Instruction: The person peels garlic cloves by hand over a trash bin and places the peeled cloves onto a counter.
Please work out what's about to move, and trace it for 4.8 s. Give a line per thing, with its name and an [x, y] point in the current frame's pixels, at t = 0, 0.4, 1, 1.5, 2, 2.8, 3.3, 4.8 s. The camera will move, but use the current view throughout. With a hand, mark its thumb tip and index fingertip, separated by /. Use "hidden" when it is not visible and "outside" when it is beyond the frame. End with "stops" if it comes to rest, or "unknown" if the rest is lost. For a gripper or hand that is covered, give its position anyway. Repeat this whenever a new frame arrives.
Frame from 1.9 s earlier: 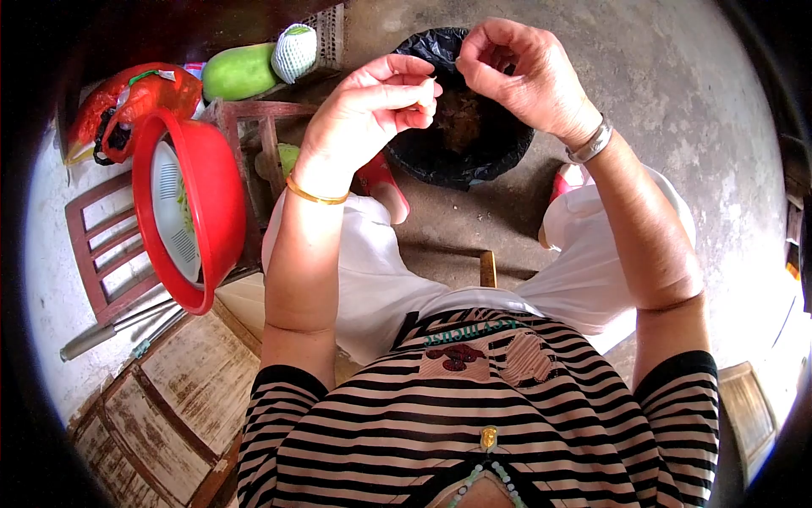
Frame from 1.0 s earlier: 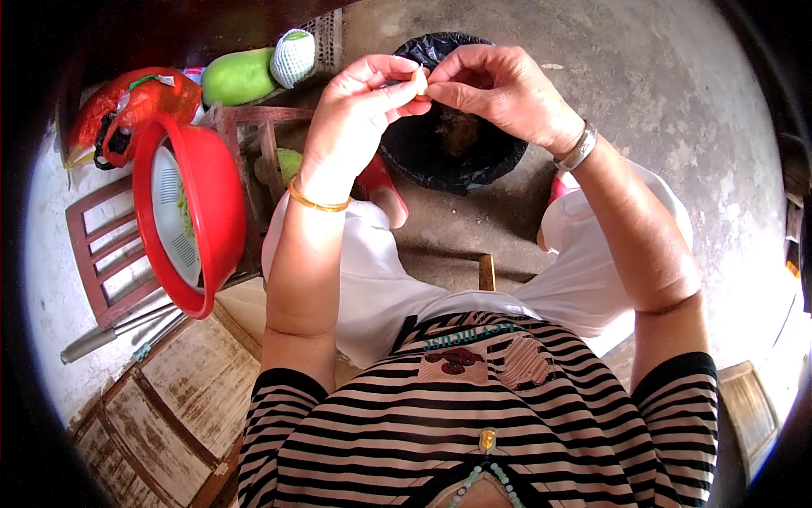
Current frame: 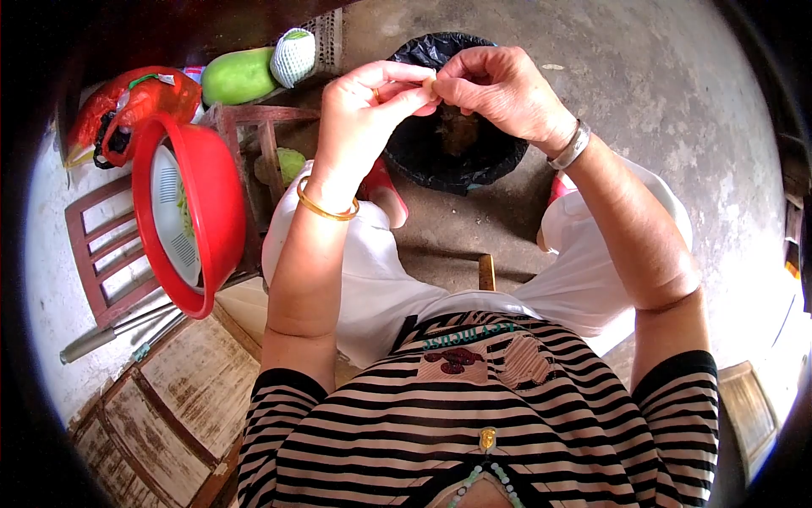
small garlic clove: [430, 86] [429, 80] [426, 84] [428, 79] [423, 76] [421, 73] [427, 70] [435, 83]
left hand: [427, 90]/[433, 74] [415, 83]/[424, 69] [423, 90]/[430, 71] [425, 86]/[426, 70] [410, 81]/[421, 63] [403, 76]/[422, 60] [425, 80]/[429, 59] [415, 73]/[435, 76]

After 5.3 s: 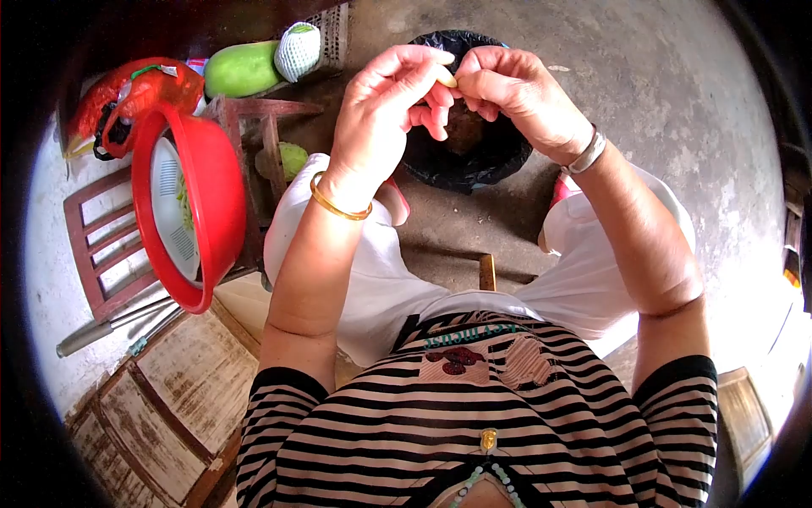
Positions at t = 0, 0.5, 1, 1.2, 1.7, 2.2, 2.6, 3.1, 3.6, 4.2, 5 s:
small garlic clove: [445, 77] [443, 80] [447, 87] [452, 86] [443, 72] [441, 73] [442, 71] [446, 76] [450, 71] [439, 62] [451, 80]
left hand: [424, 65]/[446, 70] [435, 62]/[444, 70] [447, 77]/[449, 78] [448, 77]/[452, 79] [428, 60]/[446, 67] [425, 61]/[443, 64] [425, 65]/[442, 63] [441, 75]/[448, 67] [440, 74]/[453, 59] [431, 68]/[436, 50] [441, 74]/[452, 66]
right hand: [461, 85]/[462, 98] [458, 84]/[463, 84] [464, 91]/[463, 86] [464, 91]/[463, 86] [463, 71]/[461, 68] [458, 78]/[455, 78] [458, 72]/[459, 69] [462, 79]/[461, 74] [465, 66]/[459, 70] [461, 69]/[458, 61] [465, 82]/[467, 72]

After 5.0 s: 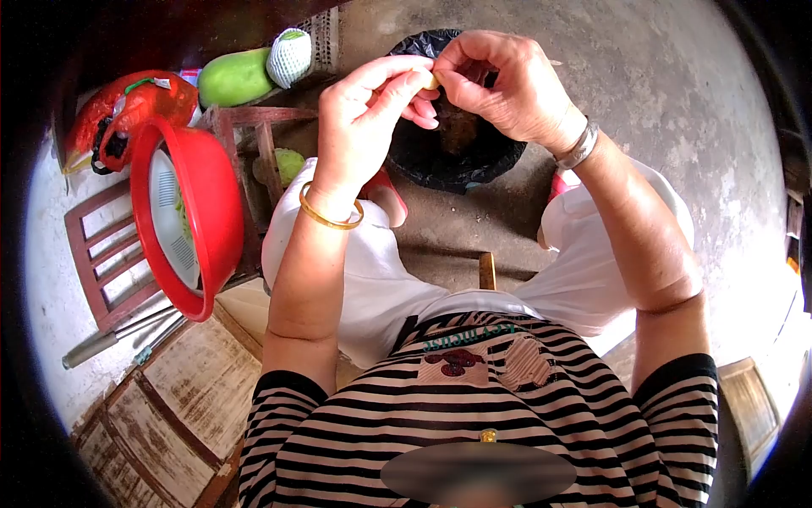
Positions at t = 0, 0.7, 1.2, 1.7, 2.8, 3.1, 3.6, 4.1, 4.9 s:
small garlic clove: [431, 81] [428, 80] [417, 70] [426, 75] [424, 73] [422, 74] [421, 76] [422, 78] [431, 73]
left hand: [420, 76]/[432, 66] [418, 75]/[430, 63] [408, 70]/[416, 57] [415, 78]/[423, 61] [415, 76]/[421, 60] [411, 74]/[420, 62] [414, 77]/[424, 65] [412, 76]/[423, 68] [414, 74]/[425, 60]
right hand: [446, 82]/[448, 71] [438, 77]/[436, 74] [434, 73]/[430, 74] [439, 74]/[434, 78] [437, 72]/[431, 76] [436, 74]/[432, 79] [435, 76]/[431, 81] [434, 80]/[434, 85] [441, 70]/[444, 74]

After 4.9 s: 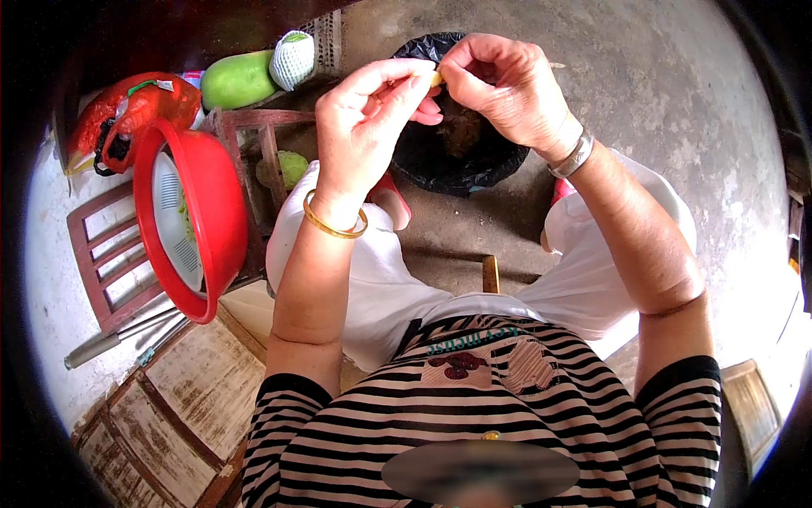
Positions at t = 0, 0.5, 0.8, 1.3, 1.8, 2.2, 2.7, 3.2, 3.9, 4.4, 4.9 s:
small garlic clove: [435, 77] [428, 79] [433, 76] [429, 71] [416, 73] [427, 82] [437, 93] [434, 93] [430, 77] [429, 81] [420, 78]
left hand: [418, 79]/[429, 65] [415, 82]/[422, 67] [422, 84]/[426, 67] [409, 74]/[427, 56] [396, 74]/[418, 55] [416, 77]/[417, 71] [432, 86]/[433, 81] [423, 85]/[433, 77] [407, 78]/[420, 62] [408, 80]/[418, 62] [407, 78]/[407, 47]
right hand: [445, 75]/[448, 79] [441, 81]/[437, 81] [443, 78]/[439, 79] [445, 68]/[441, 73] [452, 76]/[452, 68] [448, 73]/[443, 70] [451, 95]/[451, 88] [450, 91]/[455, 90] [450, 74]/[446, 75] [446, 74]/[446, 79] [456, 62]/[449, 65]

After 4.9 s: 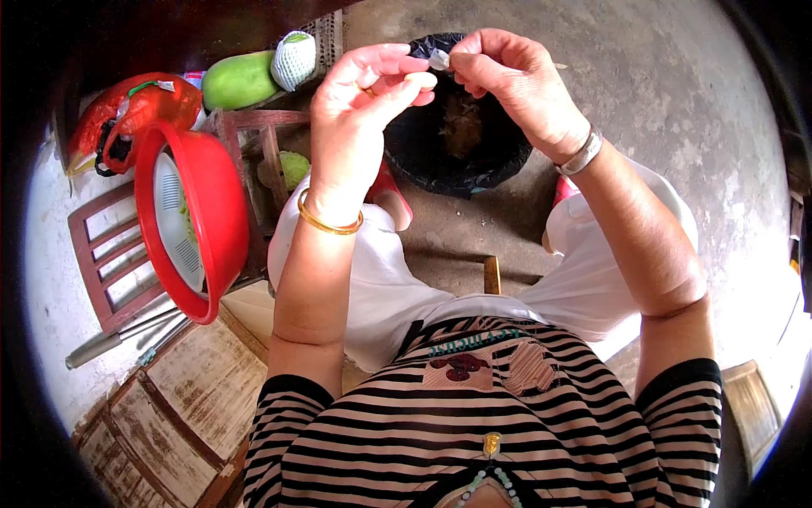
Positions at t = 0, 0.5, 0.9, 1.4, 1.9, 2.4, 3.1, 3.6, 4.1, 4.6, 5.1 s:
small garlic clove: [422, 80] [400, 66] [399, 66] [416, 61] [444, 61] [408, 60] hidden hidden hidden hidden hidden
left hand: [409, 80]/[409, 49] [375, 65]/[392, 58] [371, 62]/[396, 63] [408, 58]/[408, 59] [434, 60]/[432, 60] [401, 62]/[400, 61] unknown
right hand: [458, 63]/[451, 67] [455, 86]/[449, 83] [446, 94]/[443, 92] [434, 84]/[435, 84] [450, 66]/[450, 75] [446, 82]/[448, 88] [455, 117]/[452, 109] [446, 110]/[445, 105] [442, 124]/[443, 119] [447, 112]/[445, 110] [426, 97]/[425, 88]

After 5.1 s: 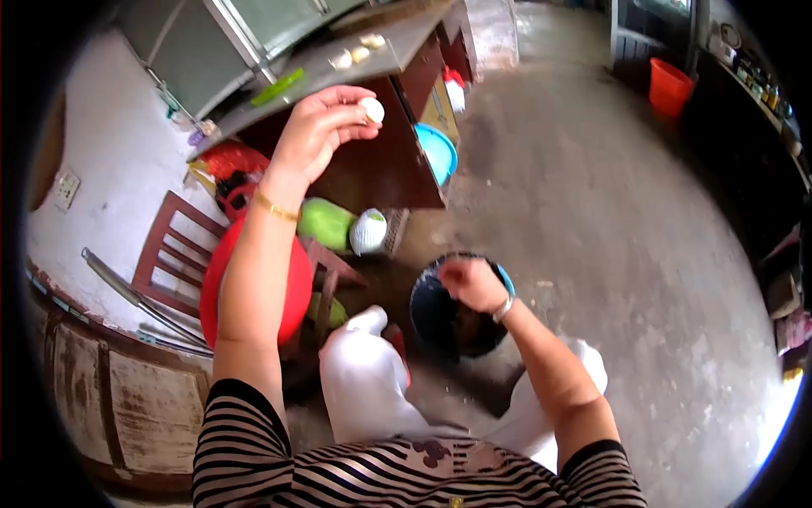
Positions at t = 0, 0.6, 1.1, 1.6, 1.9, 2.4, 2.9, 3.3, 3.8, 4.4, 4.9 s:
plump garlic clove: [370, 110] [450, 255] [450, 248] [453, 248] [450, 251] [454, 250] [458, 247] [452, 244] [448, 248] [451, 254] [449, 256]
left hand: [362, 107]/[373, 93] [444, 248]/[451, 244] [443, 248]/[449, 239] [445, 247]/[452, 240] [440, 242]/[447, 238] [436, 246]/[445, 243] [446, 241]/[452, 253] [441, 235]/[447, 245] [443, 233]/[443, 244] [447, 239]/[448, 247] [443, 240]/[446, 254]
right hand: [446, 281]/[446, 277] [451, 243]/[450, 260] [456, 236]/[448, 259] [448, 254]/[451, 259] [446, 259]/[451, 259] [449, 256]/[449, 252] [453, 255]/[453, 242] [453, 254]/[454, 241] [453, 256]/[454, 260] [455, 257]/[458, 259] [455, 257]/[452, 265]

